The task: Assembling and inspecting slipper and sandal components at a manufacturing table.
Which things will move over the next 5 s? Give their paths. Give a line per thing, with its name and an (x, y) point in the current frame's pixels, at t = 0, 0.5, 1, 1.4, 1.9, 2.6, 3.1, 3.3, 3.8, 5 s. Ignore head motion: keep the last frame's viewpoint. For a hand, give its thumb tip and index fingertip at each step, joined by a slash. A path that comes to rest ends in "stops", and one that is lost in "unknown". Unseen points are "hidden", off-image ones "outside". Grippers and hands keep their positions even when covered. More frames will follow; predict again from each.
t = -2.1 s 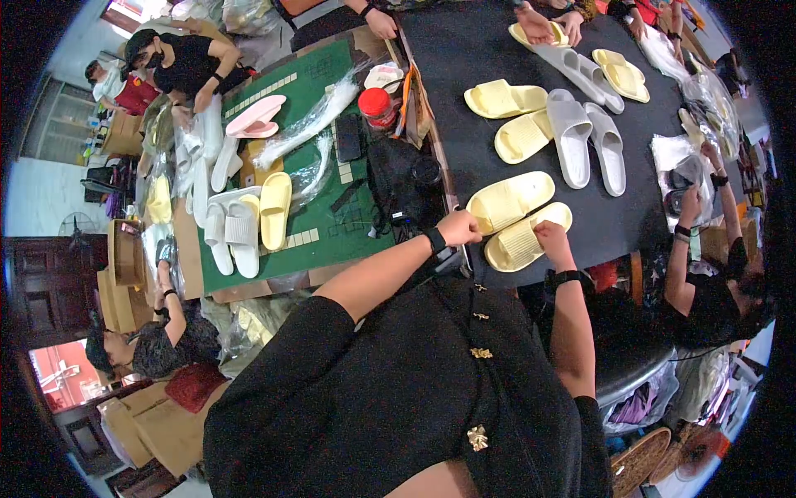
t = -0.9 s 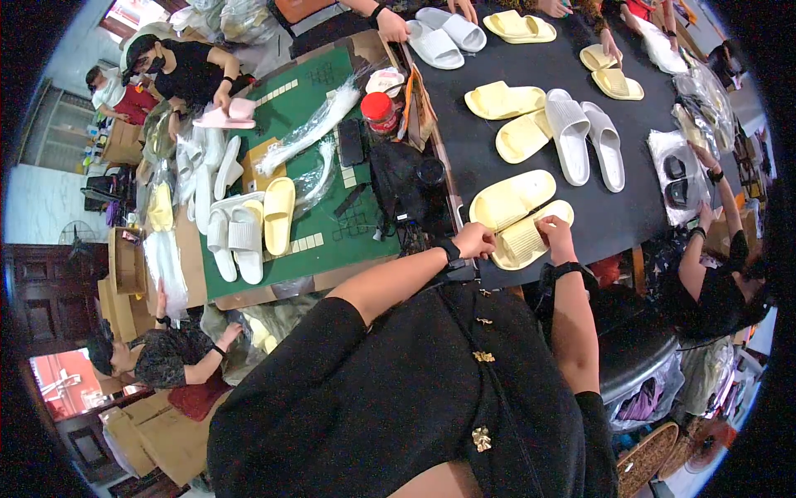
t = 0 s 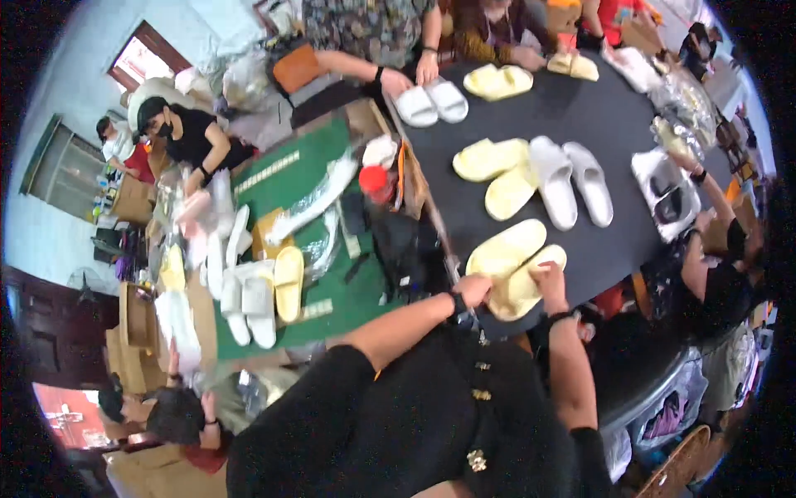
right hand: (527, 267)/(531, 266) (480, 303)/(477, 292) (491, 299)/(492, 298) (488, 297)/(489, 295) (481, 293)/(485, 290) (487, 292)/(492, 290) (489, 290)/(493, 288) stops

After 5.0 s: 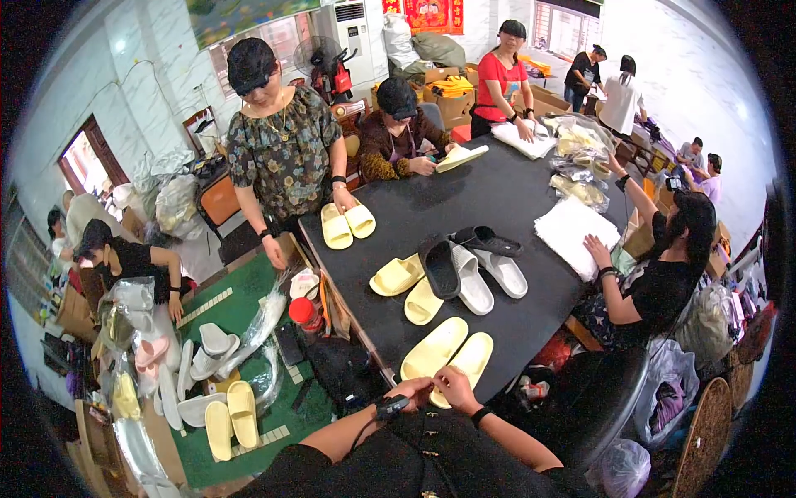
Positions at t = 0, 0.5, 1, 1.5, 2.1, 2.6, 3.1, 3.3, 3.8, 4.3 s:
pair of pale yellow slippers: (448, 357) (449, 358) (449, 358) (449, 359) (448, 358) (449, 358) (448, 358) (450, 362) (454, 361) (392, 296)
left hand: (428, 379)/(431, 381) (428, 378)/(432, 382) (429, 378)/(432, 380) (431, 379)/(435, 384) (431, 380)/(436, 383) (426, 376)/(431, 379) (438, 405)/(437, 402) (435, 380)/(434, 376) (449, 377)/(456, 366) (380, 321)/(372, 303)
right hand: (435, 380)/(439, 378) (437, 380)/(440, 377) (436, 380)/(440, 377) (436, 380)/(440, 377) (436, 380)/(439, 378) (436, 382)/(440, 379) (439, 384)/(432, 371) (464, 373)/(461, 380) (574, 386)/(566, 391) (548, 367)/(543, 373)

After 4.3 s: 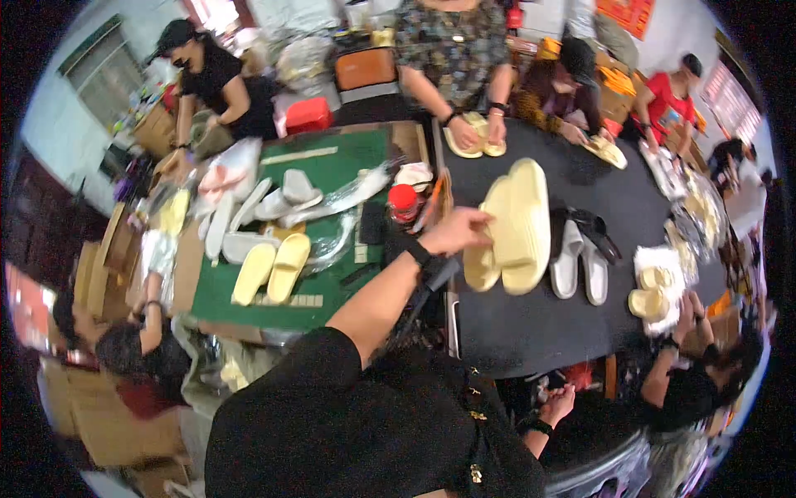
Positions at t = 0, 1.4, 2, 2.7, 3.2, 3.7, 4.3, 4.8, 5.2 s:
pair of pale yellow slippers: (510, 229) (185, 259) stops
pair of black slippers: (582, 229) (575, 228) (578, 241) (525, 327) (532, 318) (523, 315) (530, 334) (549, 277) (340, 212)
left hand: (487, 245)/(488, 224) (326, 298)/(327, 290) (349, 278)/(351, 272) (502, 306)/(514, 279) (514, 292)/(523, 277) (489, 295)/(498, 273) (495, 345)/(515, 343) (527, 302)/(528, 284) (331, 215)/(333, 217)
right hand: (574, 386)/(567, 387) (546, 239)/(545, 241) (568, 276)/(563, 278) (555, 356)/(555, 358) (563, 345)/(559, 346) (584, 361)/(577, 363) (576, 401)/(570, 402) (568, 394)/(562, 396) (563, 358)/(557, 361)

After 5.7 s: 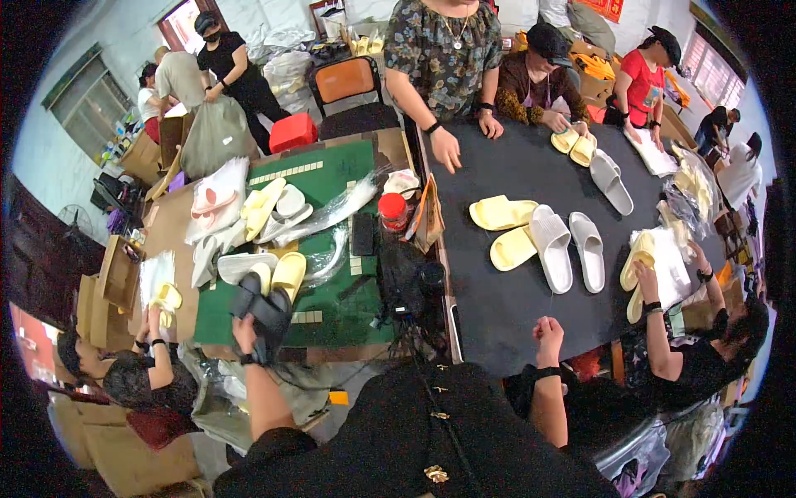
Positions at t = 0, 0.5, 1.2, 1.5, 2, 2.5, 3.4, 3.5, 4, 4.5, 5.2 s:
pair of black slippers: (261, 314) (208, 283) stops
pair of light grey slippers: (568, 250) (568, 250) (568, 246) (562, 246) (521, 288) (528, 290) (528, 295) (527, 297) (522, 306) (517, 314) (509, 312)
left hand: (257, 314)/(252, 315) (300, 300)/(298, 290) (328, 326)/(330, 320) (320, 339)/(321, 334) (386, 286)/(389, 280) (498, 277)/(516, 263) (509, 291)/(514, 287) (510, 302)/(515, 296) (506, 314)/(506, 306) (533, 292)/(538, 285) (470, 321)/(466, 319)
right hand: (547, 319)/(541, 325) (546, 330)/(540, 336) (549, 243)/(546, 242) (531, 247)/(529, 247) (530, 329)/(528, 335) (535, 337)/(537, 336) (572, 338)/(568, 337) (554, 339)/(551, 337) (546, 332)/(544, 333) (548, 302)/(544, 308) (589, 282)/(588, 281)

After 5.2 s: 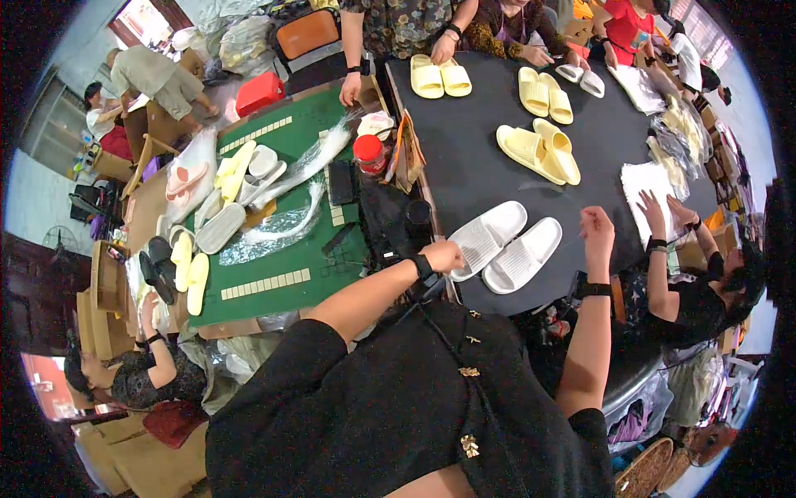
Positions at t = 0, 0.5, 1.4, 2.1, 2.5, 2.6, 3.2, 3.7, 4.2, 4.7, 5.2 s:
left hand: (463, 262)/(458, 260) (464, 261)/(469, 255) (450, 261)/(451, 258) (450, 258)/(452, 254) (462, 250)/(459, 243) (467, 250)/(464, 241) (465, 247)/(463, 244) (459, 245)/(457, 238) (463, 245)/(462, 244) (463, 256)/(461, 257) (470, 278)/(472, 274)
right hand: (585, 215)/(583, 214) (595, 211)/(593, 212) (573, 215)/(572, 216) (540, 226)/(539, 226) (528, 238)/(526, 239) (528, 238)/(526, 240) (527, 239)/(527, 239) (524, 232)/(523, 231) (522, 235)/(522, 235) (527, 245)/(525, 241) (522, 248)/(520, 247)

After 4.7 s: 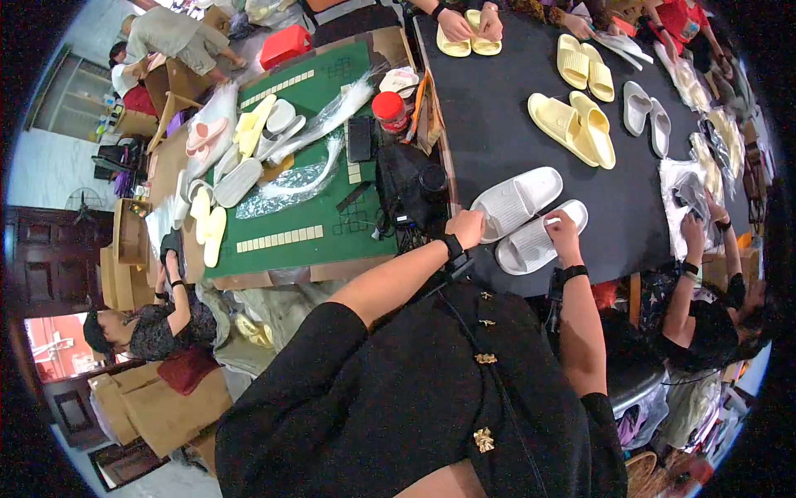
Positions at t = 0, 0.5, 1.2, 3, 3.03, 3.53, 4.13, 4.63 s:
left hand: (481, 227)/(479, 228) (486, 252)/(488, 247) (481, 248)/(481, 250) (508, 235)/(510, 241) (508, 234)/(510, 240) (493, 257)/(506, 251) (502, 235)/(501, 242) (502, 233)/(502, 240)
right hand: (549, 226)/(548, 221) (544, 228)/(543, 225) (553, 216)/(553, 214) (513, 244)/(514, 244) stops

